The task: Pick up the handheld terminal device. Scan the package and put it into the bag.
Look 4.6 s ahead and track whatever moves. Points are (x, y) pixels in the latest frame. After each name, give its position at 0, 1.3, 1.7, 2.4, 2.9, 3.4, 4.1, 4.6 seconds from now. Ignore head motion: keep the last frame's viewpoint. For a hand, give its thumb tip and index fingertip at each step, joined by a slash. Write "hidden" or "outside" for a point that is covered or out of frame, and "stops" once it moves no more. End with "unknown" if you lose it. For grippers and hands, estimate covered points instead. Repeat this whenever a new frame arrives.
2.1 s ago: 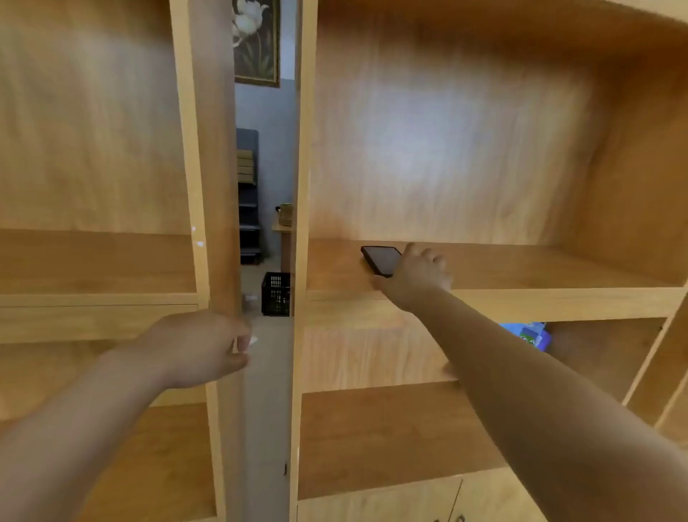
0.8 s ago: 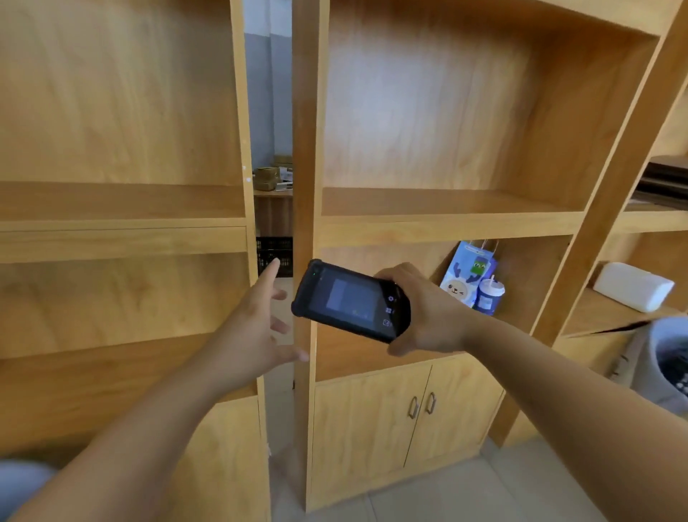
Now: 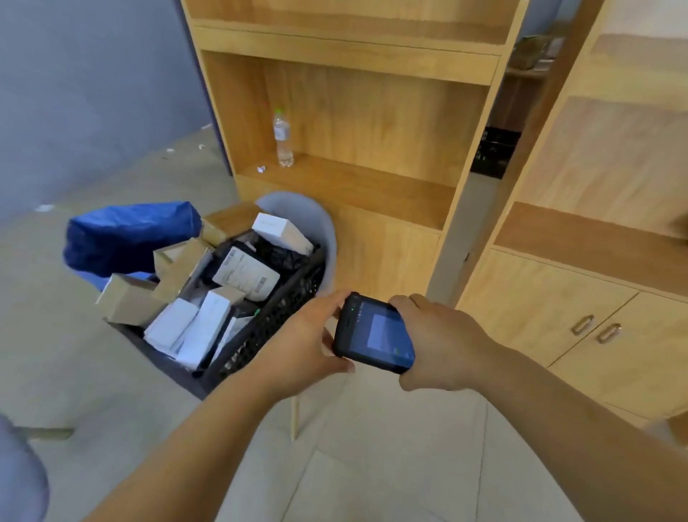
black handheld terminal: (375, 334) (235, 269) (232, 281) (189, 258) (136, 220) (72, 206) (85, 232) (45, 253)
flat brown box with large label: (185, 269) (169, 245) (170, 229) (135, 205) (90, 184) (51, 178) (62, 205) (45, 243)
left hand: (353, 367)/(363, 288) (180, 276)/(186, 244) (197, 282)/(209, 259) (147, 224)/(155, 208) (86, 201)/(91, 182) (60, 202)/(63, 182) (66, 221)/(69, 204) (50, 247)/(57, 238)
right hand: (400, 379)/(388, 311) (219, 295)/(255, 263) (204, 302)/(250, 281) (163, 278)/(208, 255) (113, 244)/(152, 214) (53, 226)/(83, 197) (71, 252)/(94, 223) (32, 278)/(55, 242)

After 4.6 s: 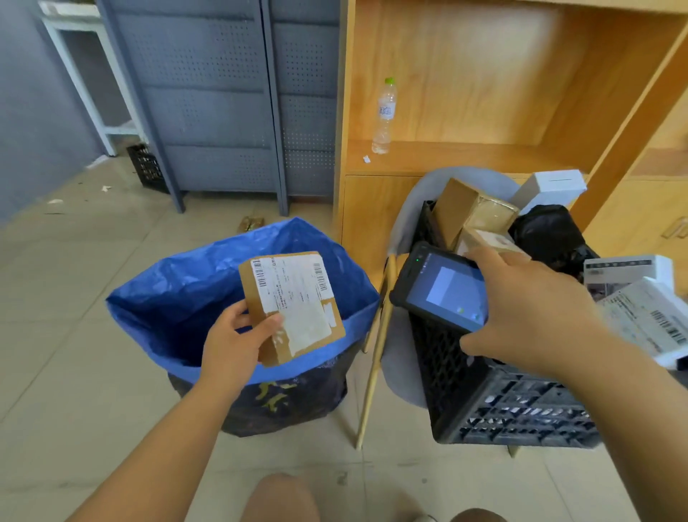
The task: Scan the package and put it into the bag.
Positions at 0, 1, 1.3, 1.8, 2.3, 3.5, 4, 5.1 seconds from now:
black handheld terminal: (443, 290) (413, 269) (513, 268) (637, 268) (635, 269) (428, 321) (421, 322) (503, 310)
small brown box with barcode sticker: (489, 243) (489, 243) (489, 243) (496, 259) (494, 262) (312, 269) (298, 275) hidden
left hand: (278, 316)/(266, 300) (300, 295)/(297, 295) (382, 290)/(381, 284) (502, 260)/(485, 237) (533, 262)/(493, 233) (316, 316)/(279, 256) (299, 324)/(271, 268) (347, 316)/(342, 319)
right hand: (459, 343)/(466, 259) (418, 311)/(433, 244) (510, 321)/(542, 247) (629, 319)/(674, 250) (629, 314)/(667, 251) (440, 363)/(450, 292) (438, 358)/(440, 287) (503, 361)/(531, 280)

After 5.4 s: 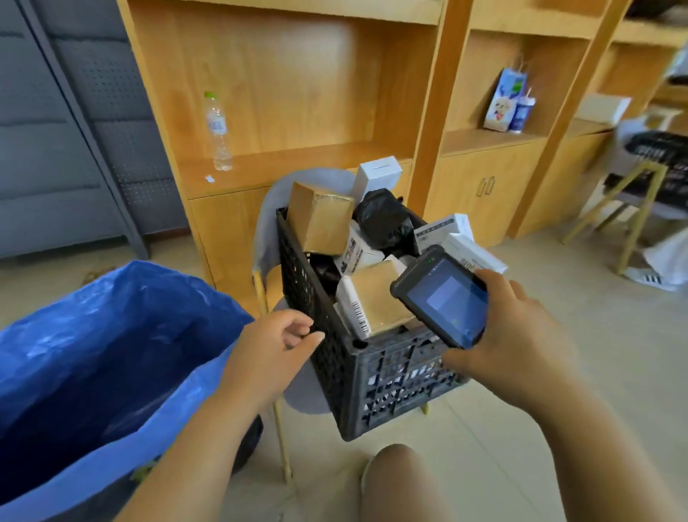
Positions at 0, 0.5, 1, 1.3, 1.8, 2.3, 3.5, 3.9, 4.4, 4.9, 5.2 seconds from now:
black handheld terminal: (442, 298) (479, 318) (464, 310) (475, 311) (471, 311) (388, 309) (242, 348) (291, 321) (465, 295) (545, 282) (554, 281)
taped brown box with white label: (374, 298) (377, 297) (360, 281) (383, 287) (374, 276) (276, 281) (116, 381) hidden hidden hidden hidden
left hand: (320, 331)/(314, 319) (379, 327)/(351, 257) (382, 280)/(325, 208) (389, 312)/(359, 249) (374, 315)/(330, 250) (279, 329)/(220, 248) (138, 387)/(82, 373) (175, 372)/(167, 370) (346, 315)/(340, 312) (451, 303)/(427, 258) (495, 291)/(464, 231)
right hand: (441, 355)/(472, 276) (476, 370)/(504, 299) (465, 358)/(489, 289) (475, 359)/(500, 289) (474, 359)/(497, 293) (398, 356)/(407, 283) (259, 386)/(249, 309) (303, 364)/(300, 285) (470, 345)/(484, 272) (544, 326)/(572, 270) (550, 324)/(581, 269)

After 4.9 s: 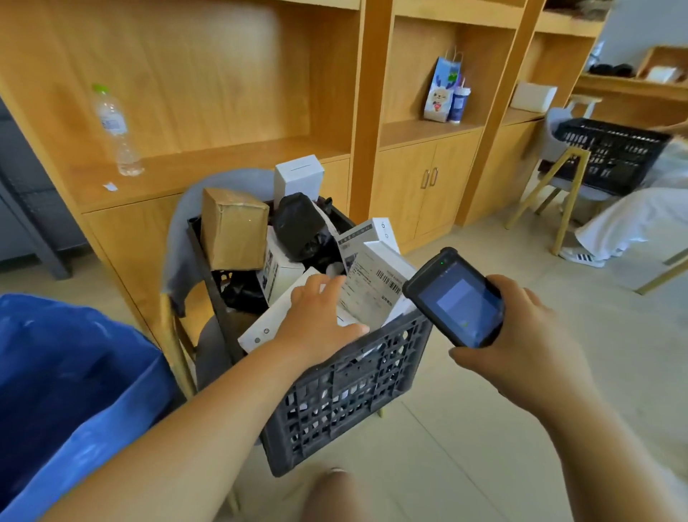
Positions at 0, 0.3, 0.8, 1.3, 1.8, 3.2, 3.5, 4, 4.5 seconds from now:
black handheld terminal: (455, 299) (465, 297) (474, 298) (422, 309) (378, 313) (111, 400) (154, 383) (391, 327) (430, 327)
white box with two-barcode label: (376, 284) (386, 276) (351, 270) (325, 288) (281, 282) outside hidden hidden hidden
left hand: (367, 324)/(342, 272) (414, 305)/(382, 239) (373, 269)/(341, 206) (324, 289)/(294, 263) (239, 291)/(231, 279) outside outside (226, 365)/(224, 361) (269, 338)/(323, 329)
right hand: (454, 351)/(481, 284) (462, 346)/(491, 282) (471, 346)/(500, 281) (422, 362)/(448, 292) (380, 366)/(405, 291) (128, 461)/(142, 361) (165, 446)/(183, 343) (390, 386)/(416, 307) (433, 374)/(453, 310)

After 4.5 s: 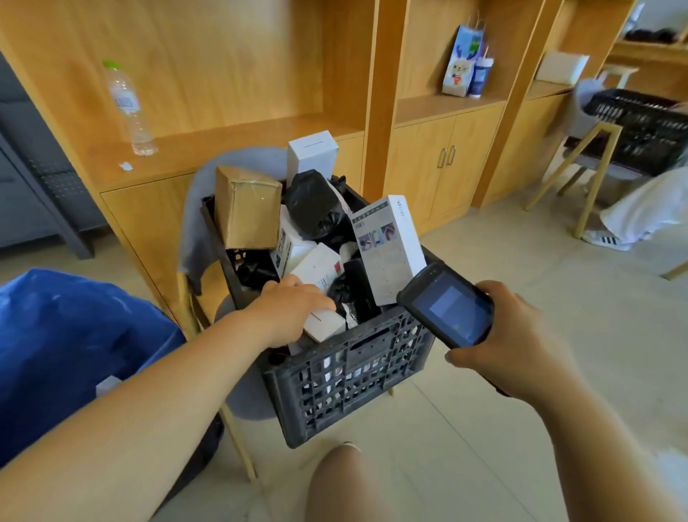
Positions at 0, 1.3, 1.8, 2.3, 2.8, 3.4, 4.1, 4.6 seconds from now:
black handheld terminal: (447, 306) (365, 320) (324, 320) (218, 359) (178, 372) (108, 385) (323, 309) (441, 285)
white box with red-marked label: (320, 323) (247, 328) (209, 312) (55, 330) (1, 356) outside hidden hidden
white box with red-cornered label and logo: (317, 270) (317, 270) (317, 270) (317, 270) (317, 270) (317, 270) (317, 270) (312, 285)
left hand: (284, 314)/(337, 307) (219, 321)/(206, 297) (180, 350)/(164, 328) (53, 375)/outside (4, 397)/outside outside (185, 321)/(184, 319) (307, 318)/(289, 286)
right hand: (449, 353)/(472, 289) (368, 376)/(389, 301) (332, 375)/(349, 292) (241, 407)/(230, 316) (204, 420)/(187, 321) (133, 435)/(124, 335) (334, 365)/(344, 280) (444, 336)/(467, 268)

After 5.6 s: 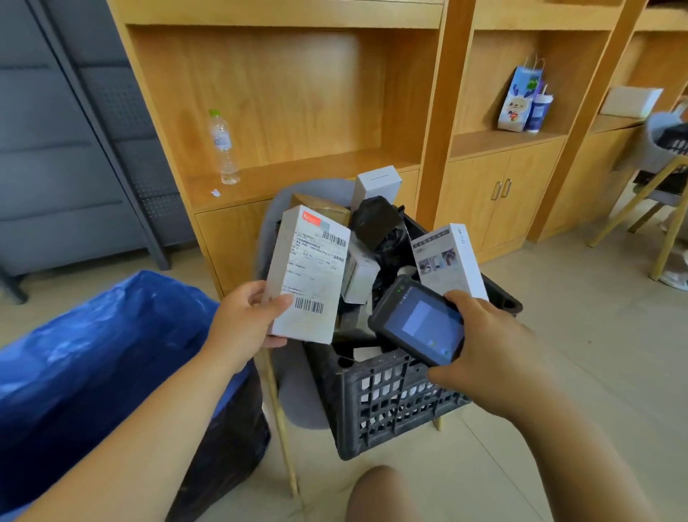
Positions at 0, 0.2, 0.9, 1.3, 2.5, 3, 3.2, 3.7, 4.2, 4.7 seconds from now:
black handheld terminal: (419, 323) (399, 329) (401, 359) (401, 355) (297, 341) (485, 302) (531, 296) (563, 281) (551, 299) (467, 312)
white box with red-cornered label and logo: (308, 276) (302, 303) (310, 292) (302, 294) hidden hidden hidden hidden hidden hidden
white box with printed product photos: (448, 262) (448, 262) (448, 262) (448, 262) (448, 262) (448, 262) (448, 262) (448, 271) (429, 261) (344, 294)
left hand: (289, 296)/(279, 283) (282, 327)/(272, 303) (289, 322)/(280, 295) (283, 324)/(273, 298) (155, 382)/(156, 379) (364, 309)/(364, 312) (435, 296)/(431, 291) (479, 283)/(479, 265) (439, 275)/(445, 255) (339, 303)/(329, 278)
right hand: (425, 367)/(440, 293) (407, 375)/(420, 297) (417, 400)/(413, 326) (415, 397)/(417, 323) (306, 390)/(313, 314) (490, 347)/(508, 288) (530, 337)/(555, 287) (562, 317)/(590, 272) (549, 334)/(576, 288) (473, 356)/(490, 291)

